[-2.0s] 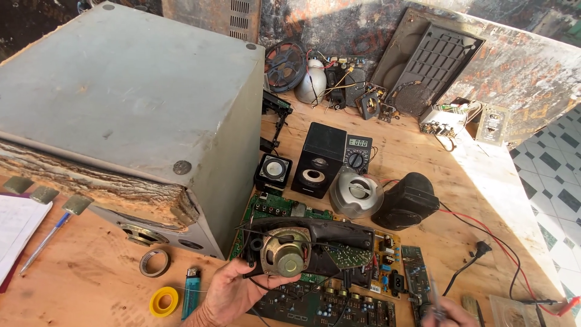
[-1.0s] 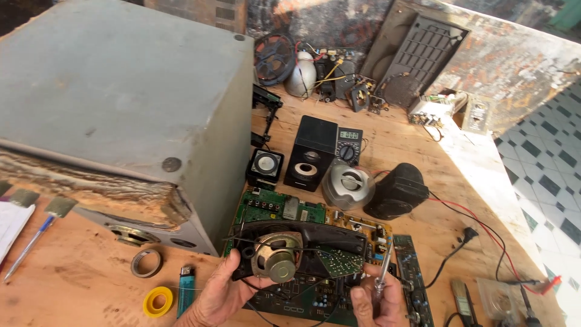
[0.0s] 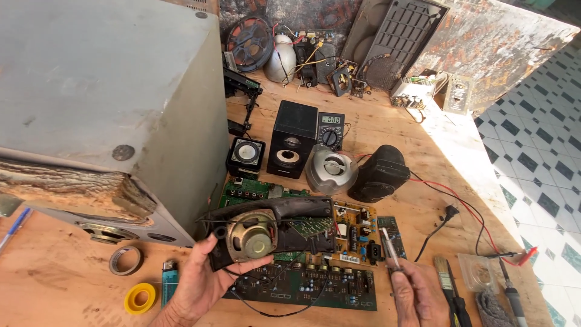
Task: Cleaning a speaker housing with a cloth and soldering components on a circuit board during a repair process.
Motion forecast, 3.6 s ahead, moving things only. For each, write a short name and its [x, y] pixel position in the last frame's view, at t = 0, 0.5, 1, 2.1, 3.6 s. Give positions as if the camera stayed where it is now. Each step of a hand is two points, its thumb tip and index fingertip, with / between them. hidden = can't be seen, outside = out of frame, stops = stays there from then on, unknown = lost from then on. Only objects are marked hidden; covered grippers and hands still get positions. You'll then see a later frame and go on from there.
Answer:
black speaker housing with driver and small circuit board: [271, 233] [272, 229] [271, 230] [272, 229] [280, 244]
clear-handled screwdriver: [391, 252] [463, 281] [431, 245] [429, 248] [332, 313]
left hand: [216, 232]/[251, 220] [217, 226]/[249, 216] [220, 226]/[247, 211] [201, 229]/[246, 222] [215, 250]/[242, 241]
right hand: [398, 273]/[391, 261] [459, 283]/[465, 278] [432, 254]/[429, 249] [439, 257]/[432, 249] outside/[336, 322]

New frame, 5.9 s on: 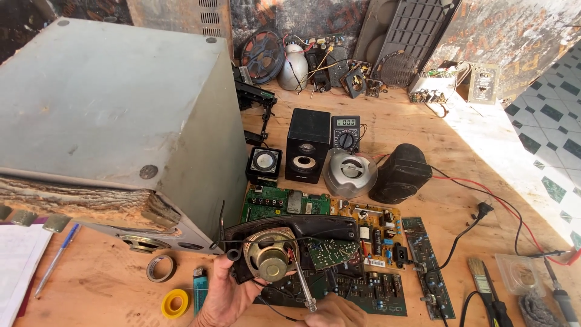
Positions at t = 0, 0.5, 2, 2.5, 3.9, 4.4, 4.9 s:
left hand: [235, 251]/[268, 238] [235, 250]/[271, 234] [240, 260]/[230, 242] [242, 258]/[233, 243] [244, 267]/[231, 242] [254, 256]/[258, 238] [256, 266]/[248, 242]
right hand: [314, 307]/[312, 324] [298, 301]/[310, 297] [306, 322]/[309, 295] [298, 313]/[300, 305] unknown

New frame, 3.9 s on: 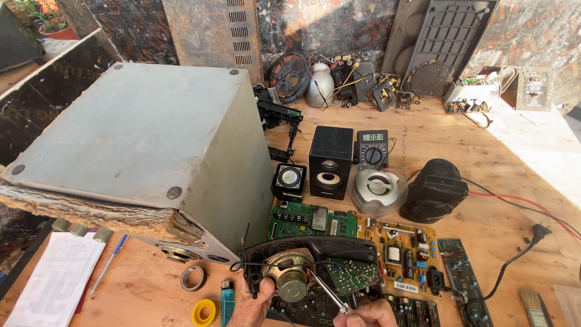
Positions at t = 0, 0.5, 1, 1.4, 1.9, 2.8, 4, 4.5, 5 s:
black speaker housing with driver and small circuit board: [310, 267] [310, 260] [313, 264] [303, 253] [305, 257] [306, 263] [304, 259] [293, 260] [271, 259]
clear-handled screwdriver: hidden hidden [326, 307] [338, 295] [348, 299] [353, 299] [361, 309] [499, 281] [484, 261]
left hand: [266, 280]/[256, 255] [274, 270]/[279, 252] [277, 280]/[271, 256] [266, 272]/[264, 257] [268, 273]/[270, 256] [273, 280]/[278, 276] [275, 278]/[271, 264] [262, 281]/[255, 265] [212, 283]/[235, 280]

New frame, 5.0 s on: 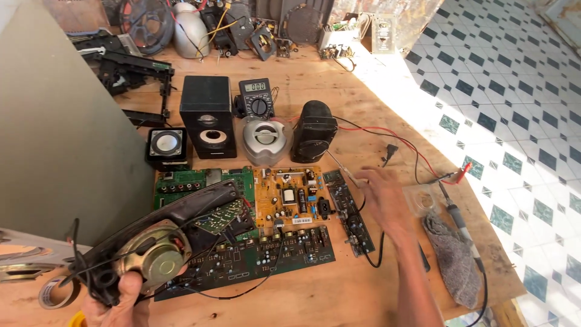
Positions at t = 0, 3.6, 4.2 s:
black speaker housing with driver and small circuit board: [172, 238] [192, 214] [181, 220]
grey and white soldering iron: [458, 219] [290, 144] [277, 153]
left hand: [100, 288]/[131, 275] [159, 239]/[151, 211] [147, 253]/[147, 228]
right hand: [363, 188]/[354, 181] [290, 171]/[288, 145] [279, 184]/[275, 152]

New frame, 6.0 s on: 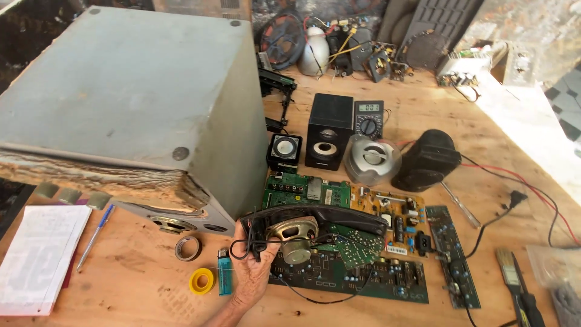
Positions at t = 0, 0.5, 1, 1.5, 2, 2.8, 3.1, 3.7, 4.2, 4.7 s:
black speaker housing with driver and small circuit board: [314, 233] [316, 238] [312, 236] [315, 240] [317, 232] [317, 231] [316, 229] [315, 227] [319, 227] [320, 223]
grey and white soldering iron: hidden hidden [511, 326] [385, 247] [369, 249] [330, 265] [349, 265] [300, 270] [305, 272] [310, 269]
left hand: [272, 250]/[242, 224] [241, 224]/[275, 212] [252, 227]/[265, 226] [291, 245]/[273, 238] [280, 243]/[256, 206] [286, 240]/[267, 210] [286, 239]/[266, 209] [276, 249]/[263, 205] [274, 243]/[264, 202] [284, 259]/[271, 202]

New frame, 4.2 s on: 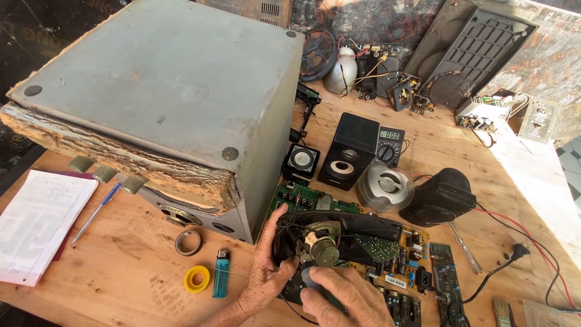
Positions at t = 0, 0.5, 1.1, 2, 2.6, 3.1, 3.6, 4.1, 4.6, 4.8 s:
grey and white soldering iron: [320, 286] [328, 284] [381, 304] [342, 291] [382, 284] [379, 284] [387, 284] [404, 267] [390, 262] [390, 259]
left hand: [289, 251]/[284, 207] [302, 269]/[292, 209] [291, 244]/[286, 207] [284, 236]/[280, 203] [287, 236]/[284, 203] [287, 236]/[283, 203] [288, 238]/[282, 202] [293, 244]/[285, 205] stops
right hand: [298, 303]/[301, 284] [308, 325]/[310, 281] [376, 323]/[376, 293] [332, 294]/[327, 282] [365, 281]/[368, 278] [363, 284]/[366, 276] [371, 289]/[375, 278] [392, 269]/[395, 256] [377, 263]/[380, 248] [377, 262]/[381, 245]

